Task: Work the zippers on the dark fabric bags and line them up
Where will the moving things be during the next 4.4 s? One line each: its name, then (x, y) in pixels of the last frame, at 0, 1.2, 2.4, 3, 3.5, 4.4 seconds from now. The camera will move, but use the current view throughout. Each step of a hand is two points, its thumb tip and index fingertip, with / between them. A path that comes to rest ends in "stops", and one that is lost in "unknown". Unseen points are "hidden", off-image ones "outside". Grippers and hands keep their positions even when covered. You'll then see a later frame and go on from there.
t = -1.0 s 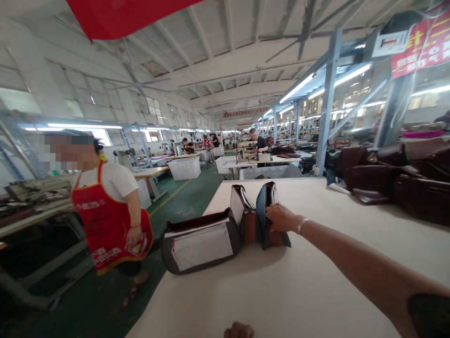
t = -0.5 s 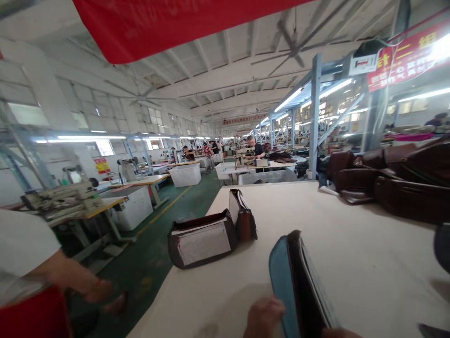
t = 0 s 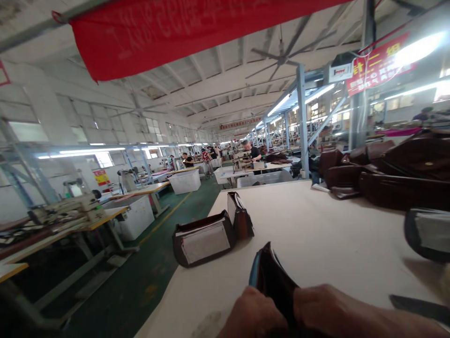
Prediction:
dark bag with blue panel and brown stripe: (274, 289) outside outside stops
right hand: outside outside outside outside stops

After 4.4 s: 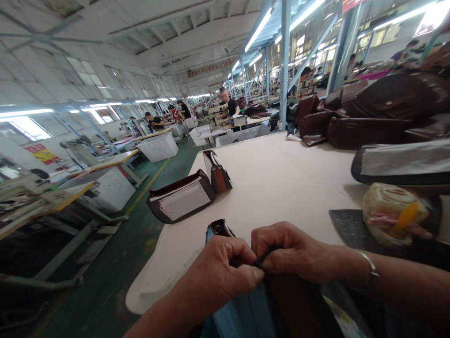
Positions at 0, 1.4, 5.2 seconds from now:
left hand: (260, 277)/(253, 278) (243, 282)/(245, 285) (203, 282)/(203, 288)
right hand: (262, 271)/(269, 269) (262, 265)/(263, 267) (210, 291)/(213, 269)

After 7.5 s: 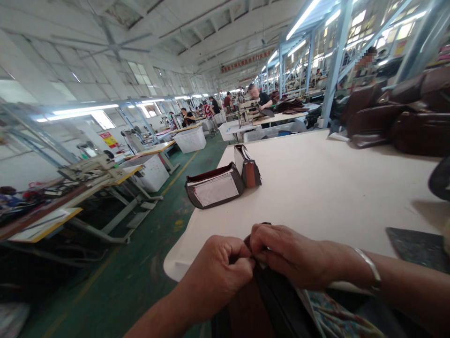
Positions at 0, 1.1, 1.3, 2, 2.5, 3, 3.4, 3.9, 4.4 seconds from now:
dark bag with blue panel and brown stripe: (260, 300) (259, 305) (259, 305) (259, 308) (263, 306) (268, 308) (273, 307) (277, 304) (279, 302)
left hand: (250, 263)/(249, 278) (240, 269)/(238, 285) (239, 271)/(238, 287) (258, 273)/(242, 290) (261, 267)/(241, 292) (248, 262)/(239, 282) (257, 270)/(241, 284) (273, 266)/(259, 283) (268, 278)/(272, 292)
right hand: (262, 257)/(262, 262) (251, 255)/(252, 263) (252, 268)/(253, 265) (271, 270)/(262, 278) (264, 276)/(279, 276) (267, 276)/(284, 280) (271, 281)/(297, 284) (288, 269)/(292, 274) (297, 280)/(299, 287)

